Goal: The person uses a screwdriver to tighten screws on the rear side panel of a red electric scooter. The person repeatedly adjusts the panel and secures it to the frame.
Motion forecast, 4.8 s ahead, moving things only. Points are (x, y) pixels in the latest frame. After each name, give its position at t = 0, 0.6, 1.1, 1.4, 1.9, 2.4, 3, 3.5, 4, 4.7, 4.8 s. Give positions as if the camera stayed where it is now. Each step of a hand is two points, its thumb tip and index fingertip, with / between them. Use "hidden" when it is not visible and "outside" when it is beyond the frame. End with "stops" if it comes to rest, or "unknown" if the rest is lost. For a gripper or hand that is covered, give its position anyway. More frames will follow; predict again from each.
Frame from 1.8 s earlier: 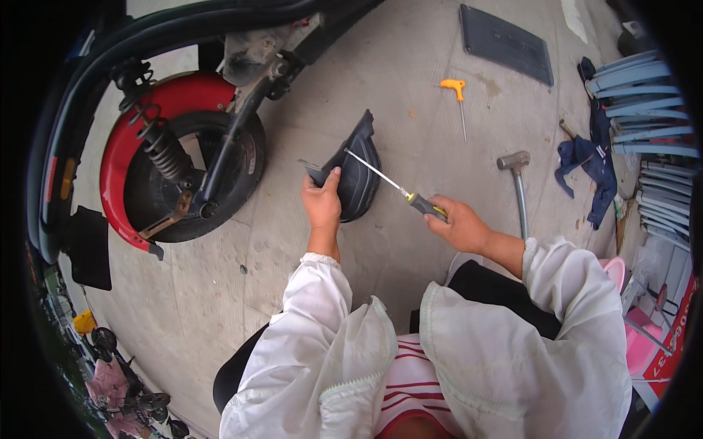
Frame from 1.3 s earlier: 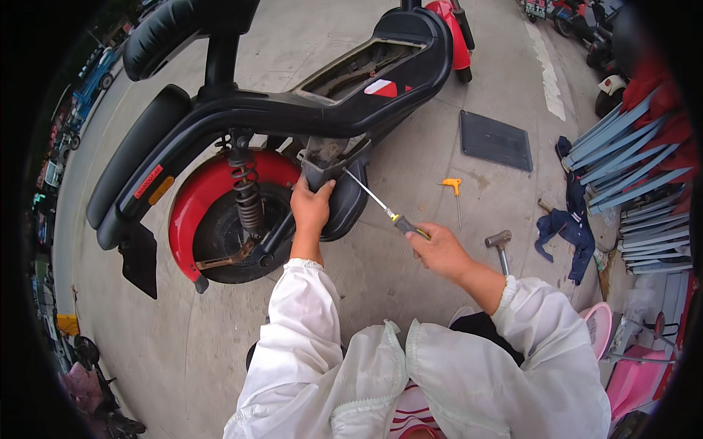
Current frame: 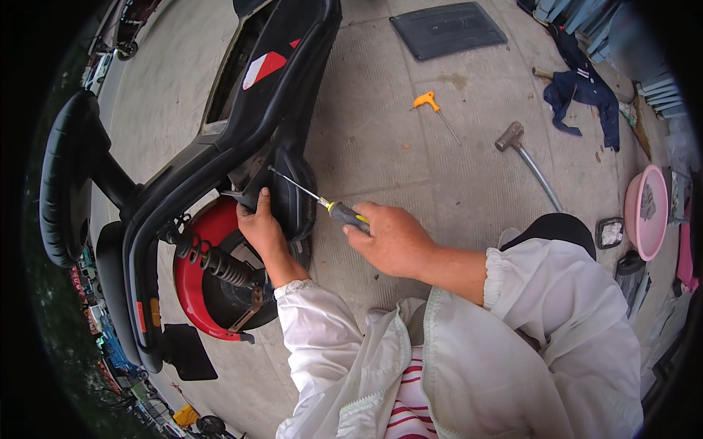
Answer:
black plastic side panel: (286, 187) (285, 187) (285, 188) (285, 187) (292, 185) (287, 183) (284, 184) (282, 186) (296, 192) (294, 197) (299, 199)
grey and yellow screwdriver: (327, 204) (329, 204) (330, 201) (340, 197) (355, 188) (361, 189) (366, 189) (353, 190) (338, 192) (348, 189) (345, 191)
left hand: (264, 188)/(257, 187) (264, 188)/(257, 187) (264, 183)/(256, 184) (266, 183)/(259, 190) (277, 187)/(259, 196) (278, 186)/(251, 199) (277, 188)/(250, 195) (278, 191)/(248, 195) (282, 222)/(300, 209) (271, 233)/(289, 208) (272, 238)/(291, 211)
right hand: (349, 229)/(364, 227) (351, 229)/(361, 226) (352, 225)/(364, 217) (361, 218)/(366, 204) (376, 208)/(378, 191) (380, 209)/(380, 192) (382, 203)/(381, 198) (373, 194)/(372, 209) (359, 197)/(359, 210) (365, 206)/(368, 191) (364, 209)/(366, 193)

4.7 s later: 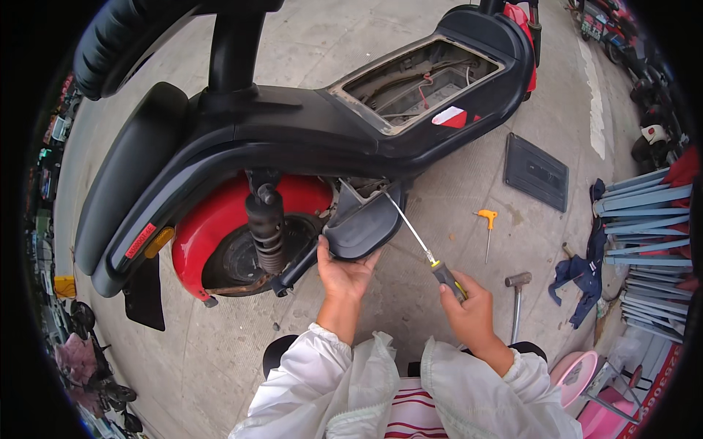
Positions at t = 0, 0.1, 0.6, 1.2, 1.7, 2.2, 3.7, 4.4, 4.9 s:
black plastic side panel: (365, 222) (365, 225) (371, 233) (374, 236) (374, 236) (373, 234) (370, 230) (373, 234) (373, 225)
grey and yellow screwdriver: (434, 263) (433, 265) (428, 274) (439, 271) (448, 271) (447, 268) (434, 264) (442, 269) (448, 259)
left hand: (322, 236)/(348, 225) (316, 239)/(346, 227) (330, 239)/(344, 224) (333, 242)/(349, 228) (336, 241)/(353, 228) (334, 242)/(352, 227) (330, 237)/(344, 223) (331, 243)/(346, 227) (332, 236)/(348, 220)
right hand: (443, 287)/(445, 275) (443, 290)/(446, 277) (431, 302)/(442, 285) (444, 298)/(452, 272) (454, 291)/(453, 280) (456, 288)/(451, 285) (435, 278)/(436, 269) (444, 283)/(444, 280) (449, 272)/(456, 288)

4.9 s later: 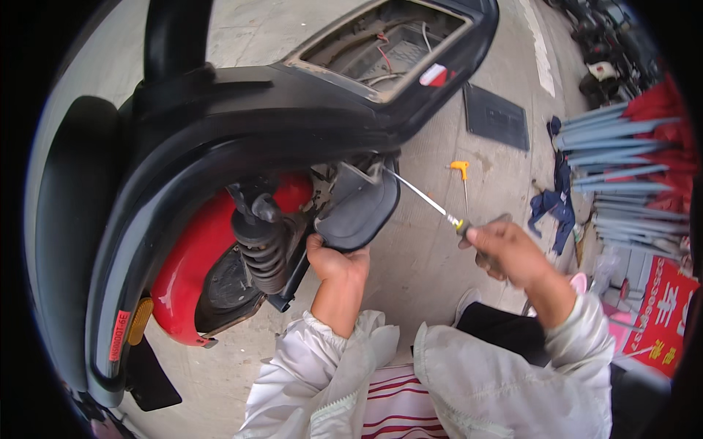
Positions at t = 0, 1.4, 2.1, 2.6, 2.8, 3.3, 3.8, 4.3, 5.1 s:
black plastic side panel: (359, 204) (338, 189) (363, 202) (358, 200) (357, 199) (355, 196) (356, 197) (341, 188) (343, 190)
grey and yellow screwdriver: (457, 224) (441, 223) (437, 227) (442, 229) (440, 227) (443, 227) (439, 225) (439, 223) (442, 207)
left hand: (319, 229)/(330, 206) (300, 212)/(315, 201) (355, 156)/(325, 142) (330, 153)/(325, 146) (335, 153)/(314, 135) (340, 161)/(308, 150) (329, 173)/(291, 163) (319, 213)/(323, 213) (319, 212)/(324, 208)
right hand: (465, 237)/(470, 250) (458, 257)/(454, 235) (452, 260)/(449, 236) (459, 261)/(457, 235) (457, 261)/(456, 235) (461, 259)/(462, 230) (455, 255)/(453, 228) (456, 252)/(454, 225) (467, 228)/(460, 216)

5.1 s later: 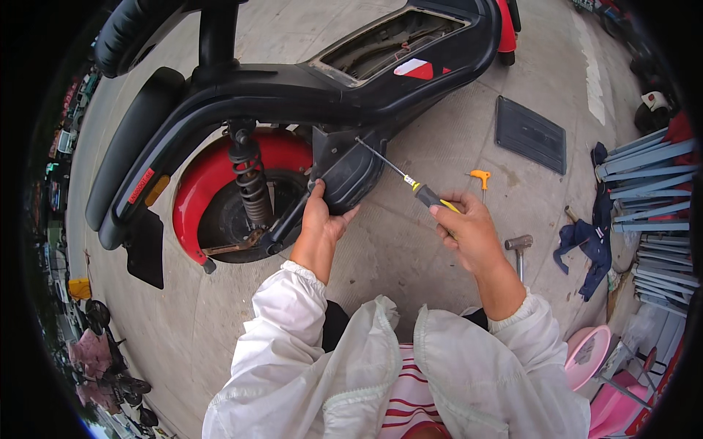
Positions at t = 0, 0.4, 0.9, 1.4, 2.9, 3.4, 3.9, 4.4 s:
right hand: (434, 207)/(437, 199) (446, 200)/(432, 203) (425, 223)/(430, 209) (424, 210)/(417, 216) (419, 213)/(415, 221) (417, 213)/(421, 220) (421, 214)/(429, 214) (423, 220)/(431, 210)

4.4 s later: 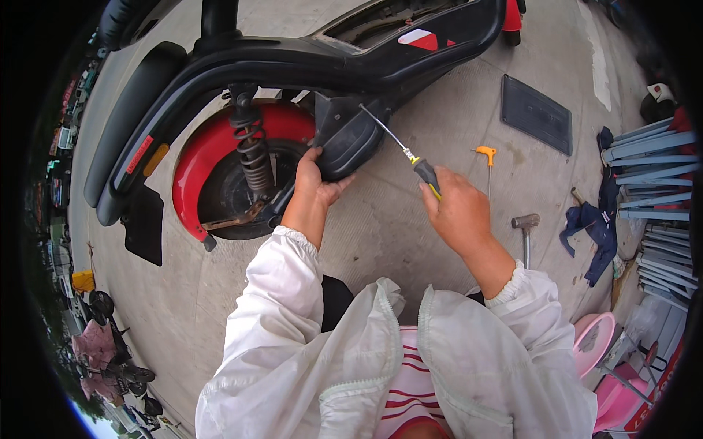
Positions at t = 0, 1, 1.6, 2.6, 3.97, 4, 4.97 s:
grey and yellow screwdriver: (414, 160) (401, 164) (410, 168) (408, 169) (422, 186) (422, 186) (431, 194)
left hand: (320, 148)/(329, 151) (301, 156)/(317, 162) (339, 125)/(320, 115) (332, 124)/(319, 115) (346, 124)/(322, 109) (346, 125)/(323, 112) (350, 130)/(338, 116)
right hand: (428, 187)/(437, 178) (409, 188)/(422, 197) (417, 192)/(430, 201) (414, 189)/(422, 195) (427, 202)/(431, 200) (426, 202)/(431, 199) (430, 207)/(436, 204)

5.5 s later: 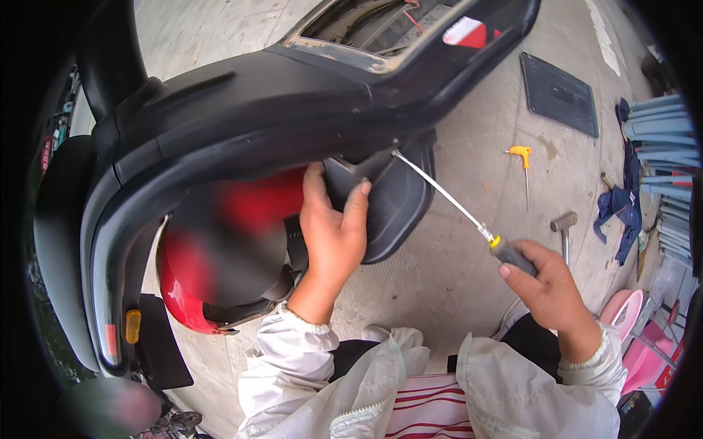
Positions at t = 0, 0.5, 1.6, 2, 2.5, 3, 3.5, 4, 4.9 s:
black plastic side panel: (390, 200) (382, 191) (390, 185) (389, 180) (397, 182) (414, 197) (407, 193) (396, 193) (383, 189)
grey and yellow screwdriver: (493, 240) (494, 256) (462, 267) (469, 255) (480, 249) (487, 253) (482, 256) (478, 258) (460, 263)
left hand: (363, 183)/(326, 153) (361, 166)/(338, 141) (363, 163)/(338, 128) (366, 160)/(344, 125) (372, 152)/(347, 122) (388, 129)/(340, 107) (382, 116)/(354, 105) (378, 119)/(353, 112) (357, 124)/(334, 113)
right hand: (505, 271)/(509, 260) (506, 300)/(518, 266) (484, 300)/(482, 278) (496, 288)/(487, 272) (510, 296)/(516, 267) (521, 305)/(520, 270) (520, 310)/(520, 273) (499, 303)/(515, 287) (496, 304)/(501, 275)

